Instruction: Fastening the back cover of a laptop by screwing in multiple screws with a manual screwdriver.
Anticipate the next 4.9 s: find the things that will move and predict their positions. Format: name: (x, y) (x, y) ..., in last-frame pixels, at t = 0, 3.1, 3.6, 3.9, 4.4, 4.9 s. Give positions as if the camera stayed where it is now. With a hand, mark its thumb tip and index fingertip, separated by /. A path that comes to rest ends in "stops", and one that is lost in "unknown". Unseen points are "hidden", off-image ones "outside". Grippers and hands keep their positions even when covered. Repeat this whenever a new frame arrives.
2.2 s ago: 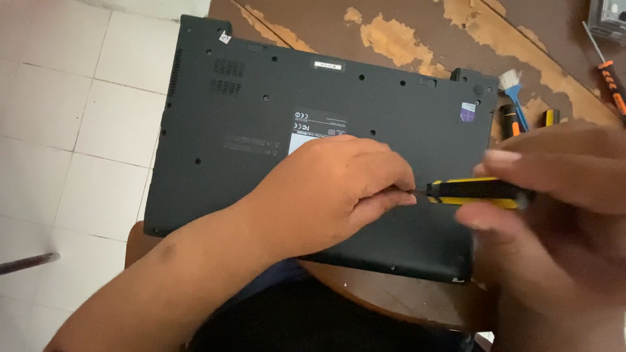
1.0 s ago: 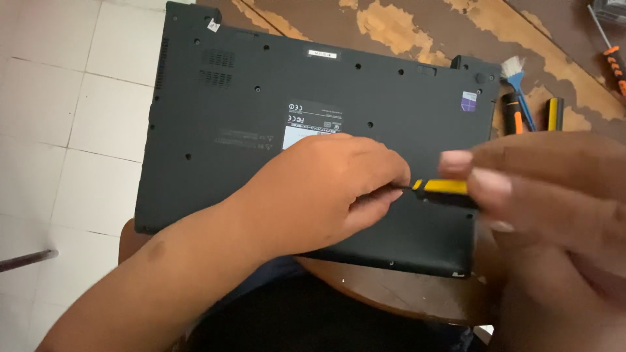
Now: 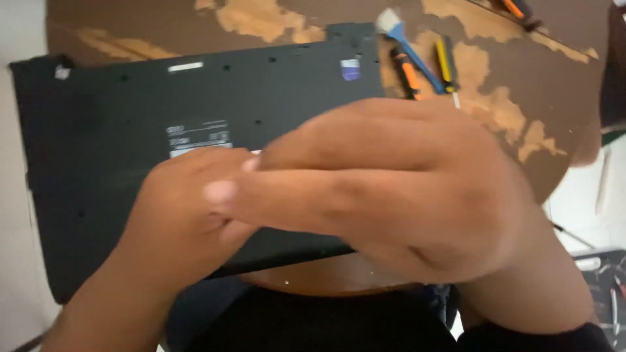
long screwdriver with yellow and black handle: hidden hidden outside outside outside (607, 91)
left hand: (261, 179)/(255, 192) (263, 163)/(282, 140) (295, 225)/(281, 152) (284, 230)/(282, 151) (291, 222)/(290, 145) (287, 223)/(283, 145)
right hand: (520, 154)/(495, 123) outside outside outside outside outside

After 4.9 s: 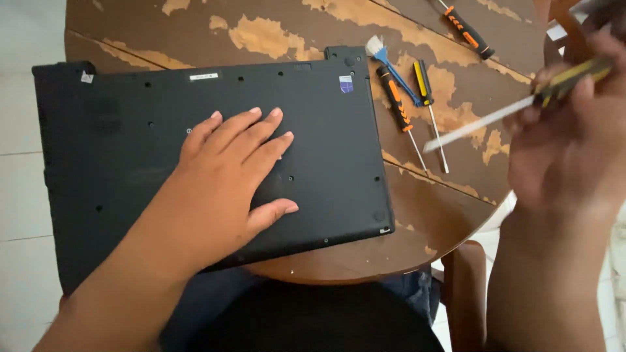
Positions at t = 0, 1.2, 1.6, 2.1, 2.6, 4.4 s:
long screwdriver with yellow and black handle: (540, 97) (487, 186) (492, 191) (485, 190) (488, 190) (476, 254)
left hand: (293, 207)/(290, 138) (304, 239)/(296, 137) (306, 236)/(293, 137) stops
right hand: (579, 80)/(591, 42) (524, 181)/(535, 136) (493, 193)/(504, 187) (515, 182)/(502, 182) (526, 180)/(506, 179) (516, 271)/(528, 257)

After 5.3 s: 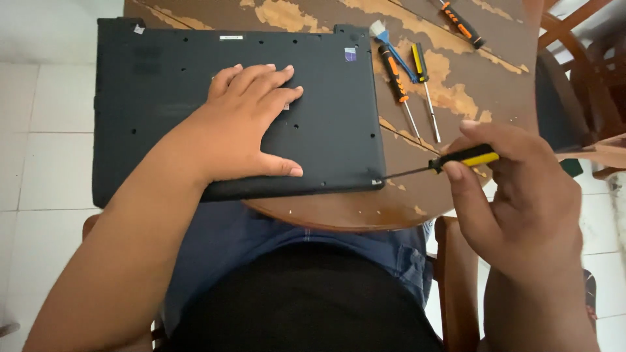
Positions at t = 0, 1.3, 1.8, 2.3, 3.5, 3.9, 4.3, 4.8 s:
long screwdriver with yellow and black handle: (445, 163) (429, 164) (426, 158) (442, 168) (430, 167) (430, 161) (430, 155) (432, 165)
left hand: (299, 175)/(298, 91) (307, 176)/(316, 109) (409, 179)/(402, 180) (397, 180)/(405, 182) (401, 181)/(396, 179) (400, 180)/(396, 184) (402, 179)/(397, 185) (407, 189)/(400, 184)
right hand: (456, 161)/(475, 131) (432, 173)/(440, 134) (475, 168)/(438, 109) (463, 161)/(486, 134) (436, 152)/(465, 145) (463, 155)/(476, 123) (464, 158)/(468, 132) (458, 159)/(464, 148)

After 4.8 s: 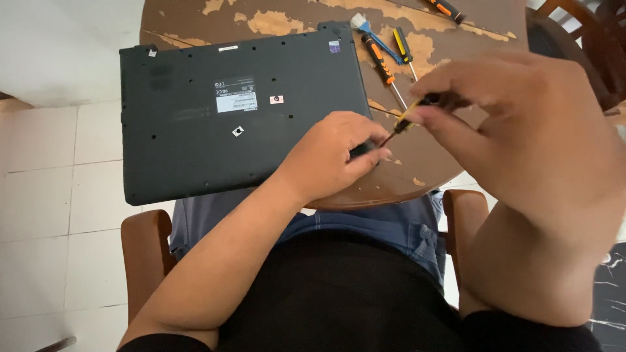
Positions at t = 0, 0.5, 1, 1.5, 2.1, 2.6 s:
right hand: (417, 110)/(420, 99) (414, 107)/(430, 79) (430, 108)/(415, 100) (435, 96)/(430, 92) (432, 103)/(435, 92) (431, 98)/(430, 91)

